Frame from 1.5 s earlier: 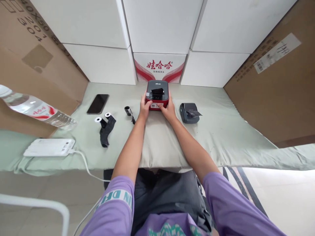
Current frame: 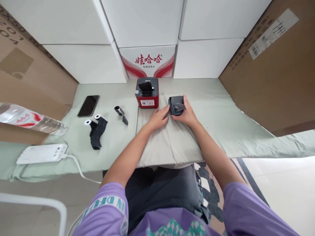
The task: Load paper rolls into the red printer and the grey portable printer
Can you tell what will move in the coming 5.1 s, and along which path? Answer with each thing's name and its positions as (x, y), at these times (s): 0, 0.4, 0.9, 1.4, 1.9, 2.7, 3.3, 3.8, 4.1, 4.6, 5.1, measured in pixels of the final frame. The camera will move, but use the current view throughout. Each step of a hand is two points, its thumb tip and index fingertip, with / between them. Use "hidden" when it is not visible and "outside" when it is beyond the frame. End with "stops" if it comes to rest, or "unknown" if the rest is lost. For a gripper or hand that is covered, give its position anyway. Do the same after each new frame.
grey portable printer: (177, 106) (167, 111) (165, 114) stops
left hand: (167, 117)/(171, 106) (158, 108)/(159, 112) (157, 113)/(158, 117) (156, 113)/(156, 116) (157, 113)/(157, 116) (158, 115)/(157, 115) (156, 112)/(156, 115) (157, 112)/(157, 114) (160, 111)/(164, 109) (157, 109)/(162, 108) (159, 107)/(162, 98)
right hand: (171, 117)/(184, 93) (161, 123)/(174, 100) (160, 127)/(172, 102) (171, 122)/(178, 98) (172, 125)/(175, 99) (173, 125)/(175, 99) unknown

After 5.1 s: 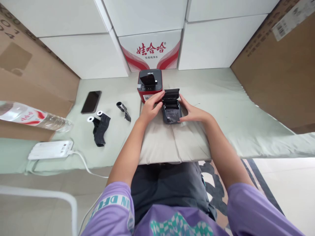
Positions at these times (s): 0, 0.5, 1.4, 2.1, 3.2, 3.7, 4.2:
paper roll with dark tail: (93, 121) (93, 121) (93, 121) (93, 121) hidden (86, 112) hidden
paper roll with dark tail: (171, 104) (171, 104) (174, 104) (165, 106) (108, 114) (114, 116) (114, 116)
left hand: (163, 103)/(166, 92) (169, 104)/(167, 94) (171, 104)/(174, 104) (163, 111)/(164, 102) (113, 111)/(106, 112) (93, 113)/(92, 108) unknown

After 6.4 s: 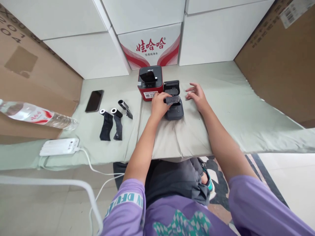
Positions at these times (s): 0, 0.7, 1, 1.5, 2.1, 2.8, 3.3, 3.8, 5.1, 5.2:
left hand: (171, 101)/(173, 99) (174, 107)/(177, 104) (161, 99)/(173, 94) (160, 93)/(167, 92) (169, 102)/(168, 97) (169, 104)/(167, 97) (167, 103)/(165, 97) (167, 104)/(165, 97) (161, 105)/(164, 103) (162, 106)/(164, 104)
right hand: (187, 92)/(188, 84) (182, 97)/(182, 84) (184, 94)/(182, 81) (186, 92)/(183, 81) (178, 103)/(175, 88) (178, 104)/(176, 84) (179, 103)/(177, 85) (179, 104)/(176, 87) (176, 98)/(175, 90) (177, 97)/(176, 90)

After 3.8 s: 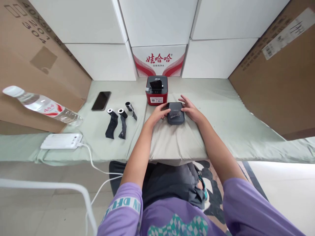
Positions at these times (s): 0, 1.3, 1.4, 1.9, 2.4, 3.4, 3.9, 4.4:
left hand: (170, 110)/(168, 103) (164, 110)/(167, 108) (165, 111)/(167, 109) (166, 110)/(167, 112) (166, 110)/(166, 112) (165, 109)/(164, 108) stops
right hand: (181, 110)/(179, 95) (178, 105)/(178, 98) (179, 104)/(178, 98) (180, 103)/(179, 98) (180, 102)/(180, 98) (181, 101)/(180, 96) (184, 100)/(186, 92) (181, 101)/(181, 94)

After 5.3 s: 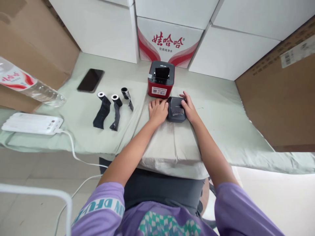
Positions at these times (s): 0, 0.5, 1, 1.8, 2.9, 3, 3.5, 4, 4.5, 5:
grey portable printer: (177, 109) (177, 109) (177, 110) (178, 109) (175, 110) (176, 109) (176, 110) (178, 107) (194, 93) (194, 95)
left hand: (166, 103)/(167, 100) (166, 104)/(166, 100) (167, 105)/(169, 100) (171, 109)/(175, 108) (166, 102)/(169, 96) (164, 102)/(167, 97) (165, 107)/(168, 105) (167, 106)/(169, 106) (165, 102)/(167, 101) (152, 84)/(149, 79)
right hand: (182, 101)/(181, 91) (187, 97)/(185, 87) (186, 98)/(184, 89) (183, 100)/(183, 89) (181, 104)/(178, 95) (182, 103)/(178, 95) (183, 106)/(183, 95) (168, 117)/(191, 98) (183, 100)/(210, 88) (158, 90)/(172, 76)

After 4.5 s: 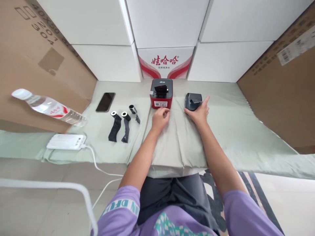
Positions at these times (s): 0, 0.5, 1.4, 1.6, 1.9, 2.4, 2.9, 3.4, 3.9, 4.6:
red printer with dark lid: (161, 94) (162, 94) (169, 111) stops
left hand: (167, 114)/(169, 112) (154, 99)/(151, 95) (160, 117)/(157, 113) (160, 119)/(156, 110) (158, 117)/(156, 112) (152, 121)/(157, 112) (153, 114)/(156, 110) (158, 111)/(160, 97) (160, 108)/(155, 96) (158, 107)/(154, 100)
right hand: (184, 109)/(208, 95) (160, 104)/(171, 90) (166, 125)/(180, 108) (169, 124)/(180, 108) (184, 115)/(184, 108) (185, 113)/(184, 108) (186, 112)/(183, 109) stops

